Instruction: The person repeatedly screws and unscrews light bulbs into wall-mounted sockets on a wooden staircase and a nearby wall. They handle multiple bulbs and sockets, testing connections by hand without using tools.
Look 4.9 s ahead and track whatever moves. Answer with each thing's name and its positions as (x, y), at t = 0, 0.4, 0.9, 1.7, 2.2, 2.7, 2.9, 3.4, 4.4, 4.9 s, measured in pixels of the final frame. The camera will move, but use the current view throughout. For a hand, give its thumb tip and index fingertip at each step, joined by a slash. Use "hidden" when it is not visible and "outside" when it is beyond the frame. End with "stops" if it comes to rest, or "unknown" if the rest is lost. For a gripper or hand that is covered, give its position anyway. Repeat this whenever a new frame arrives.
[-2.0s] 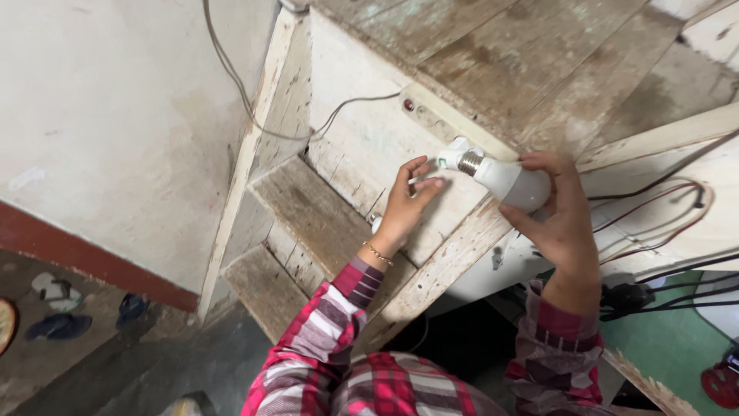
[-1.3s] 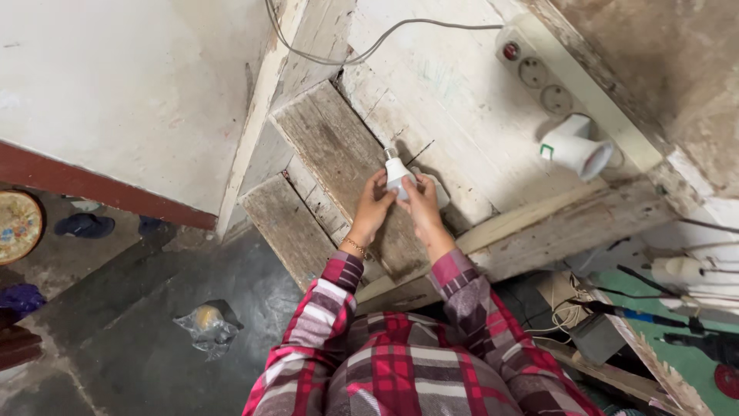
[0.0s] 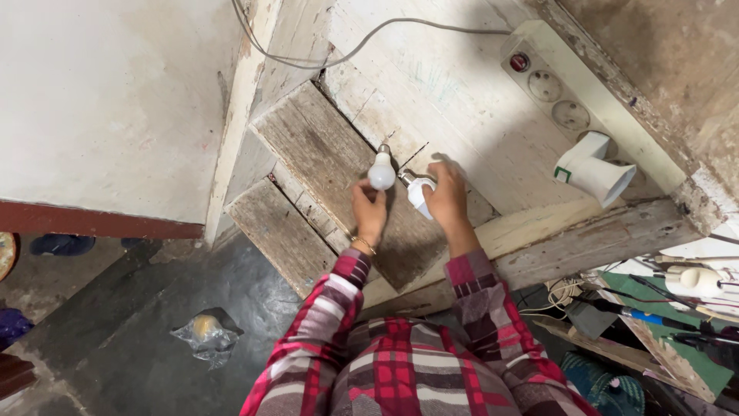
small round light bulb: (381, 171) (364, 164) (357, 148) (360, 156) stops
large white LED bulb with printed label: (420, 194) (418, 190) (417, 191) (486, 233) outside outside outside outside outside outside
left hand: (382, 191)/(371, 182) (391, 199)/(375, 190) (366, 178)/(341, 153) (441, 189)/(443, 168) (589, 238)/(583, 178) (586, 196)/(556, 136) (589, 193)/(559, 136) (587, 189)/(559, 136) (629, 241)/(649, 181) (626, 235)/(643, 176)
right hand: (423, 185)/(430, 165) (416, 206)/(432, 170) (416, 208)/(433, 172) (454, 234)/(500, 186) (678, 287)/outside (668, 289)/outside (672, 280)/outside (703, 273)/outside (713, 302)/outside (719, 314)/outside

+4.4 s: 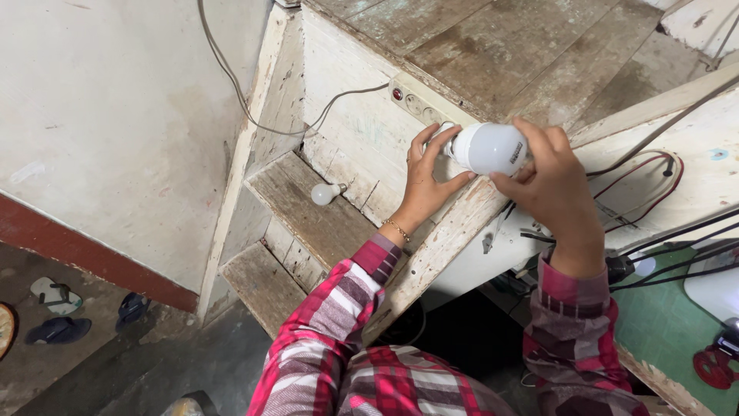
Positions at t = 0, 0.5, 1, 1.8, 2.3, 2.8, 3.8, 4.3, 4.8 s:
left hand: (474, 179)/(459, 130) (471, 175)/(457, 129) (467, 173)/(456, 133) (465, 175)/(454, 133) (460, 174)/(443, 131) (456, 175)/(440, 133) (453, 174)/(436, 131) (453, 174)/(435, 132) (456, 174)/(441, 133)
right hand: (489, 172)/(516, 124) (491, 176)/(509, 121) (497, 145)/(525, 137) (495, 165)/(519, 119) (494, 146)/(520, 135) (493, 152)/(522, 144) (490, 151)/(514, 133) (482, 161)/(510, 124) (473, 165)/(501, 118)

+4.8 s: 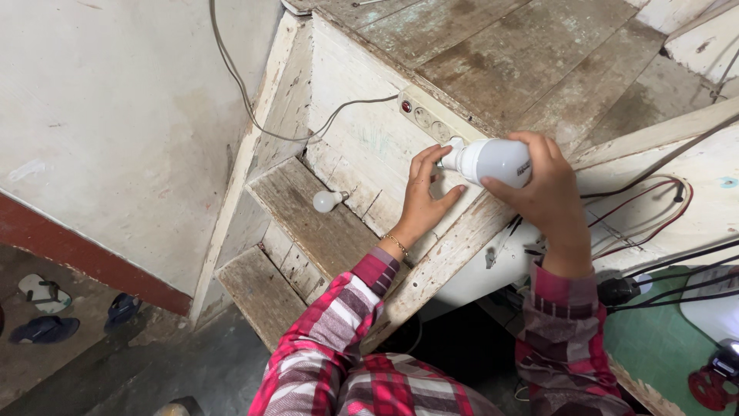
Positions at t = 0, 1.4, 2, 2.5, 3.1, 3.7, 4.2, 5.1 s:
left hand: (463, 189)/(450, 148) (449, 196)/(438, 158) (552, 305)/(560, 284) (684, 409)/(686, 376) (703, 336)/(702, 314) (706, 246)/(700, 230) (710, 213)/(699, 197) outside
right hand: (483, 181)/(513, 136) (488, 208)/(536, 167) (674, 368)/(669, 355) outside outside outside outside outside

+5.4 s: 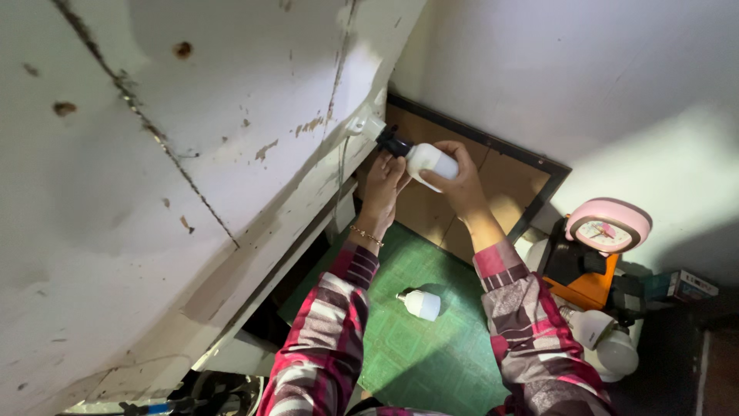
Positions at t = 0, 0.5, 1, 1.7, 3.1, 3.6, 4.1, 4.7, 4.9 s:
slim white cylindrical LED bulb: (432, 165) (431, 165) (431, 166) (430, 170) (431, 179) (439, 217) (441, 269) (437, 274) (437, 275)
left hand: (403, 158)/(403, 148) (422, 165)/(412, 151) (419, 168)/(406, 150) (421, 170)/(409, 151) (423, 177)/(410, 153) (428, 217)/(420, 198) (408, 273)/(407, 259) (408, 285)/(402, 274) (407, 283)/(400, 271)
right hand: (423, 174)/(435, 149) (424, 175)/(442, 149) (430, 177)/(441, 151) (438, 180)/(446, 154) (446, 177)/(440, 166) (453, 221)/(452, 208) (451, 265)/(452, 265) (442, 261)/(449, 266) (445, 263)/(447, 268)

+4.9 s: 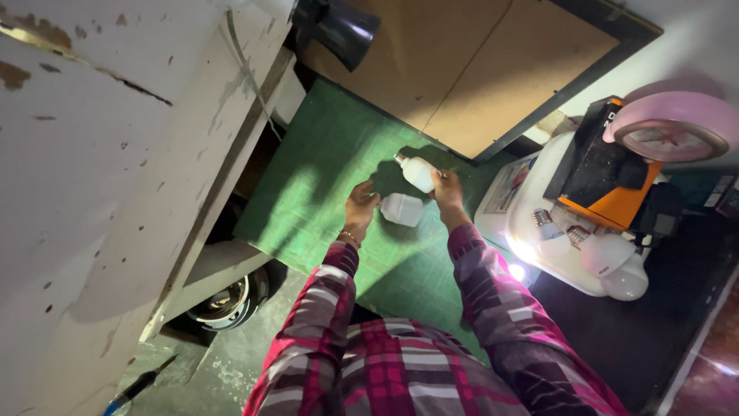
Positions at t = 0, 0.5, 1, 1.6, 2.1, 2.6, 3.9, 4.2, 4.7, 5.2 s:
wide squarish white LED bulb: (401, 209) (400, 209) (401, 208) (404, 191) (439, 132) (427, 90) (415, 79) stops
left hand: (382, 189)/(372, 172) (377, 195)/(356, 185) (392, 203)/(369, 184) (374, 186)/(364, 168) (392, 130)/(375, 82) (399, 109)/(372, 45) (399, 87)/(377, 38) stops
right hand: (429, 160)/(431, 162) (440, 183)/(436, 189) (413, 196)/(416, 196) (425, 192)/(421, 179) (442, 173)/(476, 115) (419, 138)/(472, 69) (436, 114)/(462, 48) (474, 78)/(442, 52) (455, 85)/(451, 44) (421, 130)/(461, 54)

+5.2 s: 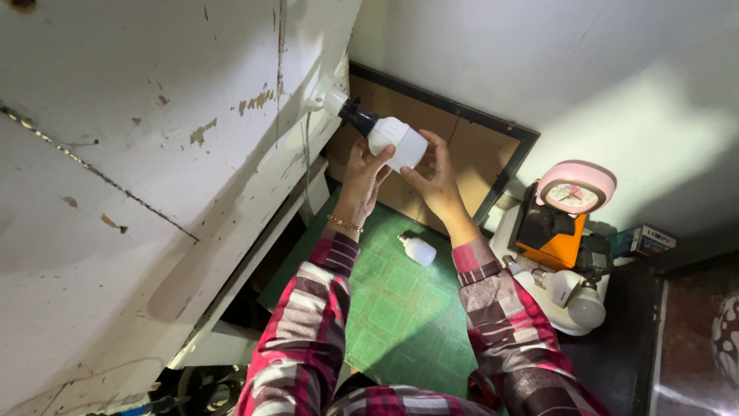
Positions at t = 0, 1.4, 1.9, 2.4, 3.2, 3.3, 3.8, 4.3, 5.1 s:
right hand: (403, 171)/(421, 134) (421, 146)/(409, 142) (385, 163)/(410, 119) (386, 157)/(407, 122) (392, 155)/(406, 124) (391, 154)/(406, 125) (387, 156)/(407, 123) (407, 141)/(407, 123) (404, 131)/(397, 129)

